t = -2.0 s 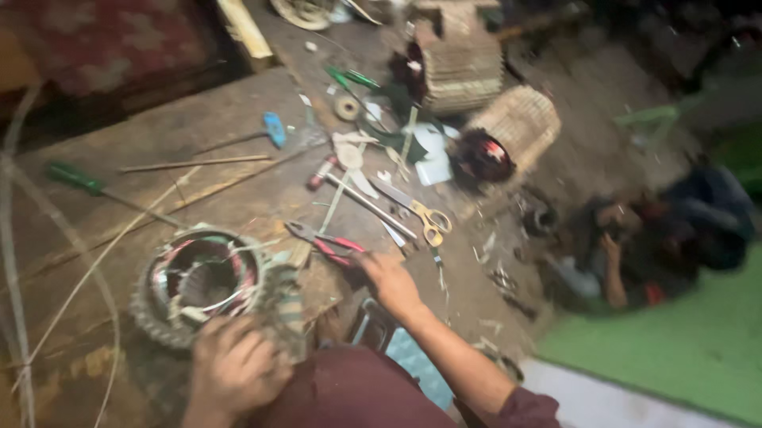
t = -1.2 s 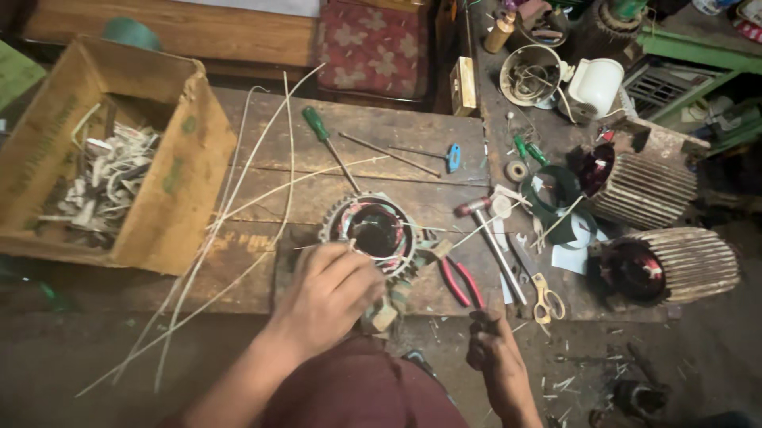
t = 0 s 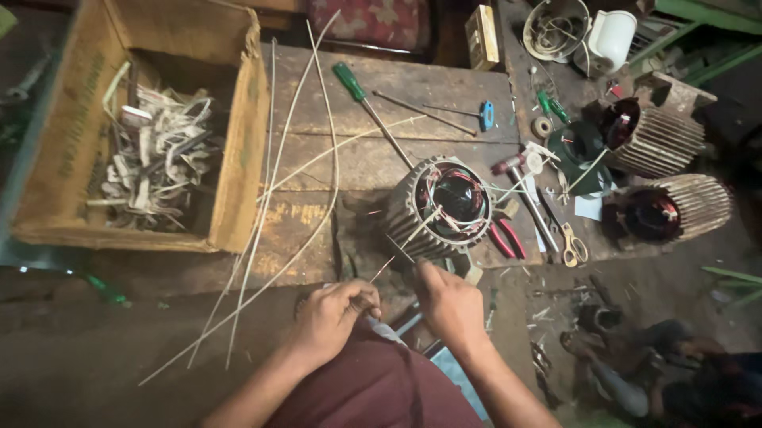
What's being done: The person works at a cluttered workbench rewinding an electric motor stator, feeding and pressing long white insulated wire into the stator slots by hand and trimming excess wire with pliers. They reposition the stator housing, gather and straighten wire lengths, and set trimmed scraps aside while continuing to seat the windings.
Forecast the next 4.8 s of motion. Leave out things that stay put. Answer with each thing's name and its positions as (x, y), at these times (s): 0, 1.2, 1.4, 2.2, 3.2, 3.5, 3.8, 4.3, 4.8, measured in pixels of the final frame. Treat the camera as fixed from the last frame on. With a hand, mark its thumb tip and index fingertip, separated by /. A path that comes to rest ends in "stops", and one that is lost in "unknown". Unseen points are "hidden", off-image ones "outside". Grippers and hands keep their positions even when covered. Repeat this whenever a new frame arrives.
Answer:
flat dark metal scraping blade: (402, 251) (400, 258) (401, 257) (404, 253) (375, 279) hidden hidden hidden (400, 253)
left hand: (371, 297)/(374, 297) (346, 288)/(366, 275) (350, 292)/(364, 278) (351, 299)/(357, 292) (333, 290)/(353, 270) (337, 294)/(357, 271) (339, 294)/(356, 277) (339, 279)/(361, 258) (334, 291)/(357, 270)
right hand: (414, 287)/(417, 281) (407, 284)/(409, 268) (412, 280)/(415, 268) (409, 287)/(414, 275) (388, 298)/(398, 287) (398, 301)/(397, 284) (401, 292)/(401, 278) (412, 272)/(419, 252) (405, 275)/(408, 268)

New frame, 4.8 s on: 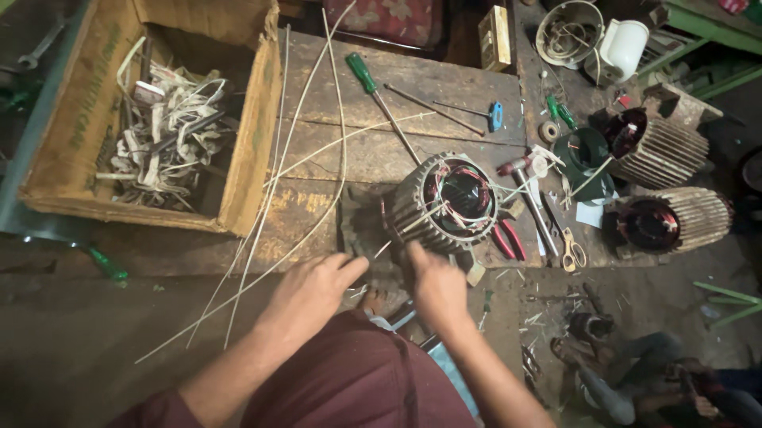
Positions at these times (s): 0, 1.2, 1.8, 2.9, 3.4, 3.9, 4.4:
left hand: (334, 281)/(358, 261) (350, 268)/(365, 252) (344, 278)/(351, 268) (343, 281)/(358, 265) (347, 286)/(356, 275) (344, 273)/(361, 259) (345, 284)/(357, 266)
right hand: (406, 269)/(408, 262) (423, 266)/(427, 249) (389, 287)/(397, 279) (401, 264)/(410, 263) (398, 273)/(412, 268) (411, 276)/(405, 254) (409, 276)/(404, 258)

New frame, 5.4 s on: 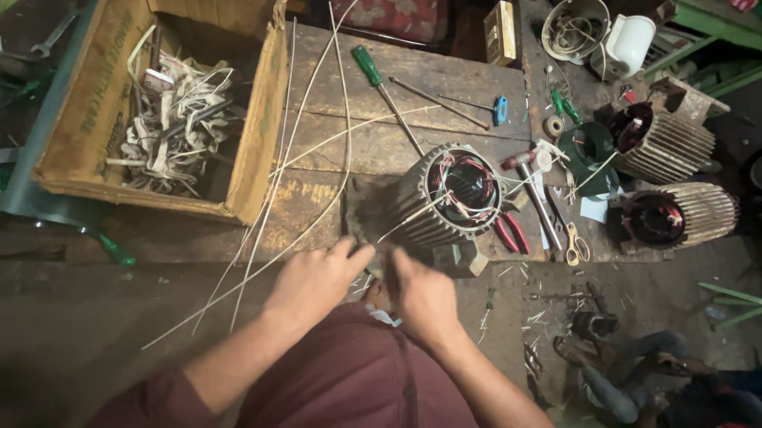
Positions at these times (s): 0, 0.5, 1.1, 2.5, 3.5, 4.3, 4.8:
flat dark metal scraping blade: (389, 264) (394, 259) (432, 230) hidden (433, 228) (398, 229) (427, 242)
left hand: (341, 265)/(360, 249) (345, 270)/(361, 256) (365, 263)/(373, 252) (349, 268)/(361, 258) (368, 270)/(381, 256) (347, 268)/(357, 260) (378, 282)/(382, 286)
right hand: (396, 270)/(399, 249) (396, 266)/(401, 254) (427, 252)/(434, 241) (400, 264)/(404, 257) (426, 249)/(440, 251) (399, 262)/(406, 253) (397, 265)/(404, 260)

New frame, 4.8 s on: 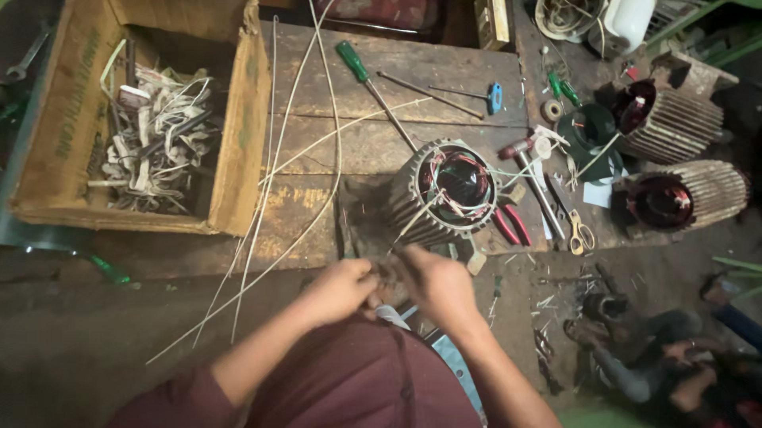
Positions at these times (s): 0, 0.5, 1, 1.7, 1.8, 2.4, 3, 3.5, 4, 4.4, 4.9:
finned motor stator with white lead wires: (444, 194) (444, 194) (444, 194) (409, 208) (421, 203) (436, 177) (460, 176) stops
flat dark metal scraping blade: (425, 239) (457, 251) (491, 264) hidden hidden hidden (428, 241) (415, 256) (436, 245) (453, 236) (410, 258)
left hand: (378, 283)/(382, 286) (345, 278)/(354, 268) (353, 308)/(360, 302) (419, 273)/(360, 238) (401, 255)/(356, 211) (379, 119)/(378, 116) (404, 262)/(414, 257) (407, 258)/(416, 254) (408, 267)/(422, 259) (417, 257)/(421, 263) (389, 272)/(397, 263)
right hand: (395, 265)/(402, 260) (382, 277)/(391, 265) (499, 256)/(498, 246) (475, 230)/(466, 206) (484, 249)/(475, 219) (436, 282)/(417, 244) (449, 272)/(450, 252) (423, 271)/(432, 261) (425, 272)/(432, 266) (462, 255)/(466, 248) (428, 278)/(436, 267)

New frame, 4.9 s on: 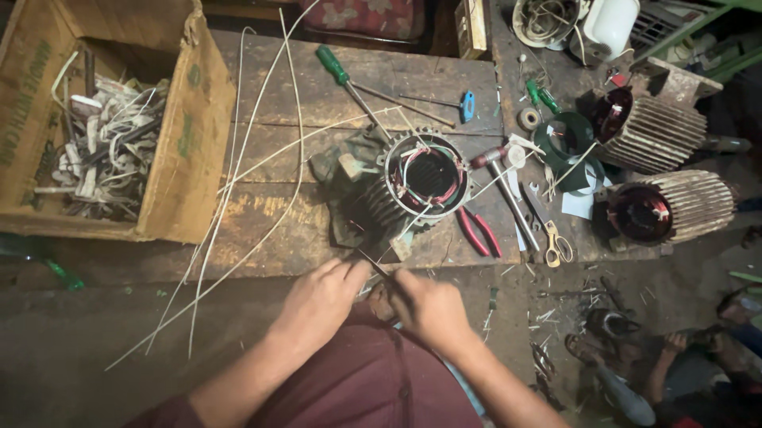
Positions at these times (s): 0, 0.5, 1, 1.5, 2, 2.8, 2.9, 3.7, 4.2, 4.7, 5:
flat dark metal scraping blade: (377, 267) (378, 273) (405, 237) (400, 249) (394, 258) (385, 274) (386, 273) (396, 266) (409, 250) (423, 233) (415, 238)
left hand: (351, 282)/(360, 273) (360, 283)/(361, 275) (355, 281)/(366, 266) (356, 288)/(359, 283) (366, 277)/(375, 264) (347, 282)/(357, 270) (348, 284)/(359, 267) (354, 272)/(363, 261) (356, 278)/(363, 268) (372, 264)/(378, 264) (347, 270)/(361, 260)
right hand: (395, 288)/(403, 277) (395, 291)/(401, 283) (406, 274)/(411, 268) (402, 282)/(409, 272) (426, 254)/(432, 251) (405, 289)/(404, 275) (401, 284)/(407, 276) (407, 280)/(411, 271) (404, 283)/(407, 271) (430, 261)/(434, 254) (412, 273)/(408, 254)

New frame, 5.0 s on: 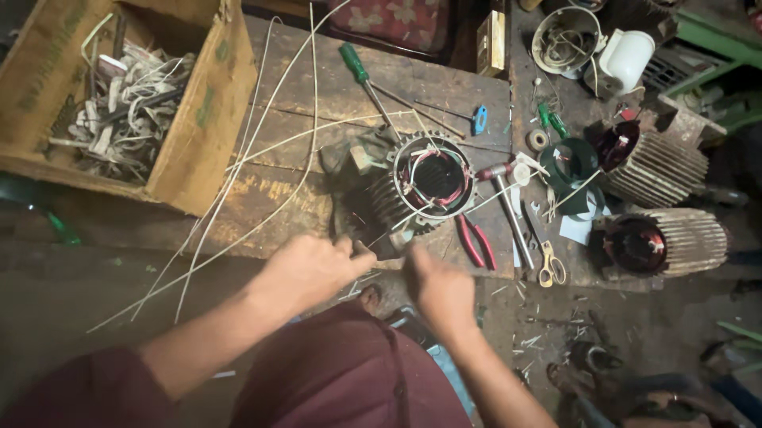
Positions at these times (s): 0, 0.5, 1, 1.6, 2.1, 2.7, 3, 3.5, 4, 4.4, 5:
flat dark metal scraping blade: (414, 240) (400, 246) (385, 270) (377, 261) (376, 274) (369, 248) (403, 259) (435, 226) (404, 262) (472, 246) (507, 212)
left hand: (343, 262)/(358, 254) (339, 268)/(361, 254) (355, 283)/(359, 276) (339, 267)/(354, 259) (344, 277)/(358, 262) (346, 267)/(357, 259) (348, 270)/(356, 263) (367, 266)/(374, 253) (349, 274)/(366, 260) (319, 226)/(326, 203) (376, 184)/(365, 154)
right hand: (406, 275)/(404, 255) (391, 282)/(397, 270) (390, 286)/(397, 276) (391, 280)/(398, 266) (387, 286)/(392, 273) (392, 273)/(399, 265) (392, 279)/(398, 264) (428, 253)/(434, 252) (392, 281)/(400, 270) (460, 262)/(463, 259) (438, 270)/(463, 244)

